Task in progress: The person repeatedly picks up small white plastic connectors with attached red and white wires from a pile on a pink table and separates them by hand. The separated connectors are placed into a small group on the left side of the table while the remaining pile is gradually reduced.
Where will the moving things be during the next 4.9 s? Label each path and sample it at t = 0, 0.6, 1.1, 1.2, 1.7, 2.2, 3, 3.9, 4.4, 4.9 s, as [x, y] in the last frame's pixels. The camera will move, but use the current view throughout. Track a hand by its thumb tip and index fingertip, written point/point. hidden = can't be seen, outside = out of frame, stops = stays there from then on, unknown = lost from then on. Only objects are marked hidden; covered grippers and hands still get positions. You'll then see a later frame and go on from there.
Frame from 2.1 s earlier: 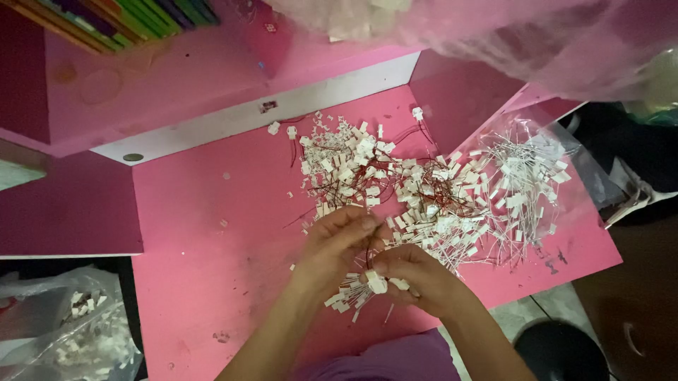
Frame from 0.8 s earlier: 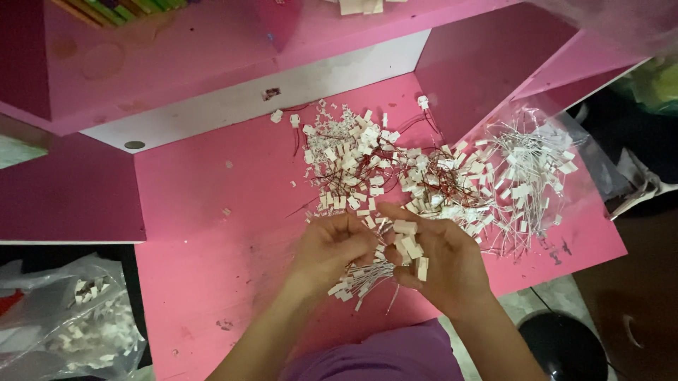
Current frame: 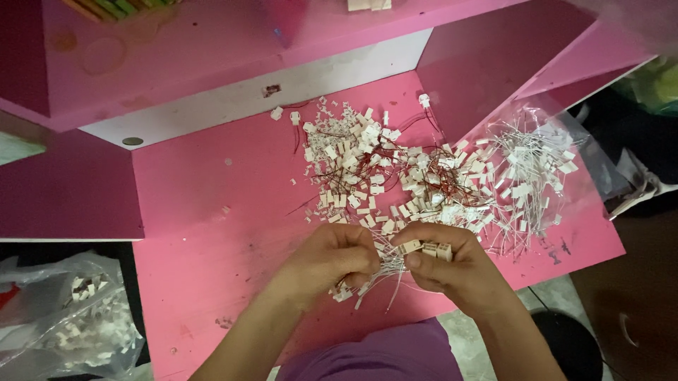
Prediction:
cream four-slot connector housing: [411, 247] [409, 252] [410, 250] [408, 245] hidden hidden [397, 235] [388, 239] hidden hidden
handful of cream connector housings: [438, 251] [436, 254] [438, 252] [438, 249] [430, 245] [434, 240] [438, 238] [432, 244] [420, 254] [441, 261]
left hand: [371, 262]/[371, 267] [367, 267]/[366, 269] [371, 266]/[368, 270] [371, 262]/[369, 265] [372, 250]/[368, 252] [378, 249]/[377, 253] [376, 255]/[369, 257] [377, 246]/[378, 251] [373, 251]/[365, 257] [321, 220]/[323, 216]
right hand: [411, 258]/[396, 242] [409, 267]/[394, 254] [407, 265]/[395, 252] [407, 261]/[393, 245] [398, 242]/[389, 236] [400, 228]/[389, 229] [410, 224]/[400, 227] [403, 229]/[390, 229] [388, 239]/[376, 237] [422, 242]/[415, 241]

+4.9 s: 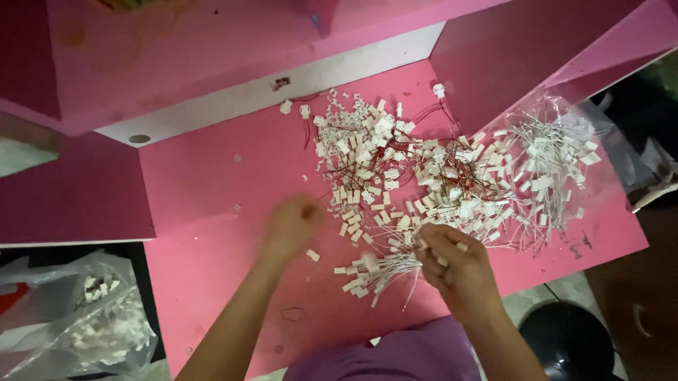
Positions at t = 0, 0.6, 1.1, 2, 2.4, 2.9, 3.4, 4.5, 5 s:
white plug with red and black wires: hidden hidden hidden hidden hidden [359, 341] [381, 330] [414, 302] [408, 307]
white plug with white wires: hidden hidden hidden hidden hidden [347, 272] [378, 284] [327, 326] hidden
cream four-slot connector housing: hidden hidden hidden hidden hidden [368, 285] [395, 290] [417, 270] [415, 264]
handful of cream connector housings: [450, 253] [402, 241] [406, 241] [415, 238] [420, 243] [382, 289] [418, 267] [454, 250] [454, 249]
left hand: [325, 211]/[328, 207] [332, 216]/[333, 210] [361, 236]/[368, 217] [373, 246]/[373, 232] [347, 255]/[350, 236] [352, 281]/[346, 269] [378, 261]/[385, 257] [384, 261]/[402, 273] [387, 253]/[390, 275]
right hand: [431, 233]/[423, 232] [376, 230]/[374, 242] [376, 227]/[372, 237] [388, 225]/[395, 240] [393, 234]/[397, 248] [361, 267]/[351, 271] [387, 273]/[383, 283] [408, 246]/[399, 240] [409, 234]/[400, 237]

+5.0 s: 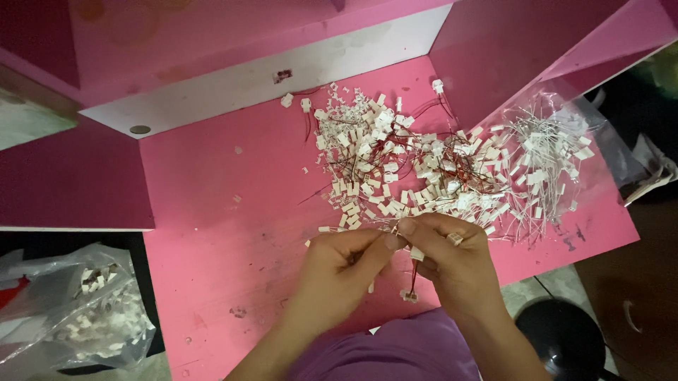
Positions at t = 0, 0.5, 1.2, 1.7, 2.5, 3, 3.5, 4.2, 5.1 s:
white plug with red and black wires: [410, 295] [396, 303] hidden hidden [320, 306] [319, 278] [324, 267] hidden hidden
cream four-slot connector housing: [416, 254] [413, 255] [407, 239] [393, 248] [376, 259] [377, 248] hidden hidden hidden
handful of cream connector housings: [454, 239] [450, 242] [451, 240] [446, 246] [419, 262] [410, 247] [387, 231] [401, 227] [407, 238]
left hand: [390, 242]/[393, 264] [386, 250]/[399, 256] [377, 261]/[385, 281] [385, 263]/[391, 280] [356, 252]/[362, 257] [327, 208]/[323, 206] [330, 207]/[331, 206] [354, 218]/[362, 206] [281, 231]/[280, 226]
right hand: [411, 225]/[402, 227] [408, 228]/[402, 235] [416, 218]/[401, 225] [405, 223]/[399, 220] [391, 254]/[382, 250] [383, 241]/[378, 246] [361, 224]/[357, 226] [373, 219]/[363, 215] [377, 228]/[375, 231]

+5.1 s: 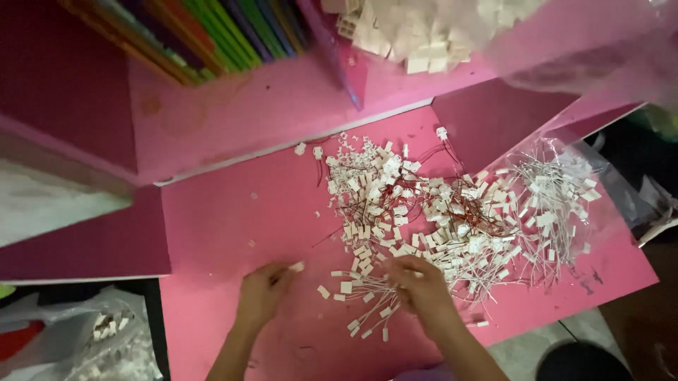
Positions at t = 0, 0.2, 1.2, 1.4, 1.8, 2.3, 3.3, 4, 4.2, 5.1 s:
white plug with red and black wires: [300, 149] [305, 160] [351, 263] [373, 312] [380, 370] [371, 374] outside hidden hidden hidden
white plug with white wires: [297, 267] [290, 267] [222, 271] stops
cream four-slot connector housing: hidden hidden hidden hidden hidden hidden [421, 270] [426, 290] [421, 288] [414, 285]
handful of cream connector housings: [416, 275] [413, 286] [401, 299] [398, 303] [420, 298] [463, 287] [442, 298] hidden hidden [436, 304]
left hand: [294, 270]/[293, 265] [282, 248]/[276, 239] [363, 272]/[362, 250] [367, 266]/[373, 263] [386, 269]/[394, 277] [399, 290]/[407, 300] [377, 289]/[384, 296] [399, 306]/[399, 315] [398, 307]/[396, 312] [388, 300]/[381, 316]
right hand: [386, 266]/[385, 269] [407, 259]/[401, 275] [376, 271]/[370, 283] [369, 303]/[366, 311] [417, 282]/[399, 276] [421, 275]/[413, 280] [441, 269]/[406, 257] [431, 262]/[422, 281] [429, 260]/[422, 279] [424, 264]/[401, 284]

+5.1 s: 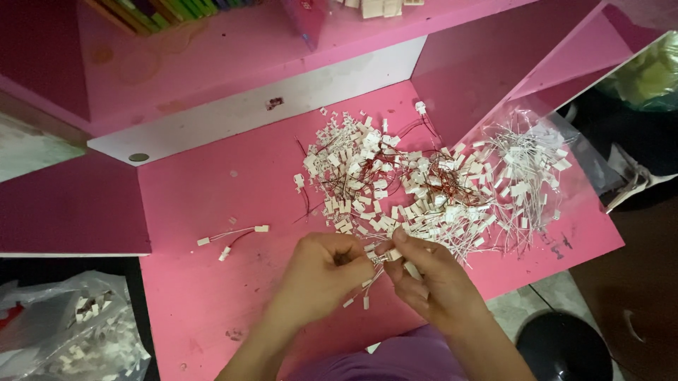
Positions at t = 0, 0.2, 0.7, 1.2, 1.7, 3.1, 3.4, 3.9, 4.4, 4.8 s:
white plug with red and black wires: hidden hidden hidden [333, 274] [347, 270] hidden hidden hidden hidden [371, 329]
cream four-slot connector housing: [393, 254] [381, 258] [377, 262] [384, 257] [396, 251] hidden [374, 251] [378, 252] [386, 255] [385, 285]
handful of cream connector housings: [413, 271] [418, 257] [415, 262] [411, 264] [411, 269] [398, 278] [409, 253] [419, 251] [422, 251] [403, 270]
left hand: [367, 267]/[361, 282] [370, 265]/[367, 279] [368, 266]/[365, 279] [356, 253]/[357, 258] [301, 188]/[298, 183] [367, 256]/[372, 235] [368, 261]/[372, 239] [368, 266]/[372, 240] [362, 260]/[365, 244] [342, 288]/[336, 286]
right hand: [403, 234]/[381, 254] [388, 240]/[378, 264] [385, 243]/[372, 255] [389, 242]/[376, 257] [402, 235]/[392, 248] [381, 248]/[375, 256] [388, 240]/[385, 244] [392, 241]/[391, 248] [391, 248]/[389, 256] [378, 266]/[378, 280]

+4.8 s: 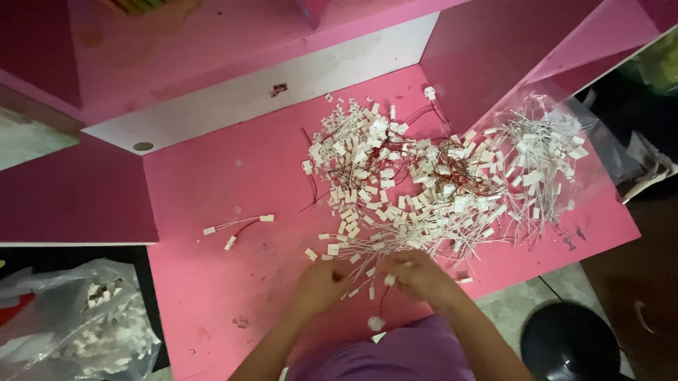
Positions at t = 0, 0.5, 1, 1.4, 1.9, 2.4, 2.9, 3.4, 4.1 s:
white plug with red and black wires: [375, 323] [370, 345] [401, 356] [402, 360] [400, 303] [398, 297] hidden hidden hidden
white plug with white wires: hidden hidden [366, 283] [359, 303] [340, 322] [313, 332] hidden hidden hidden
cream four-slot connector housing: [390, 279] [376, 300] [389, 302] [381, 320] [422, 263] [417, 258] [412, 253] [407, 249] hidden
handful of cream connector housings: [408, 265] [393, 278] [404, 277] [395, 293] [459, 246] [443, 247] [454, 243] [453, 248] [426, 263]
left hand: [347, 282]/[340, 280] [354, 263]/[359, 262] [369, 261]/[374, 261] [356, 217]/[367, 212] [371, 238]/[386, 235] [386, 256]/[397, 261] [379, 272]/[384, 284] [381, 271]/[378, 286] [382, 265]/[383, 277]
right hand: [382, 260]/[383, 274] [366, 278]/[365, 295] [380, 275]/[372, 293] [364, 299]/[357, 304] [415, 235]/[405, 232] [403, 244]/[395, 238] [414, 227]/[401, 236] [408, 231]/[402, 231] [389, 241]/[390, 237]

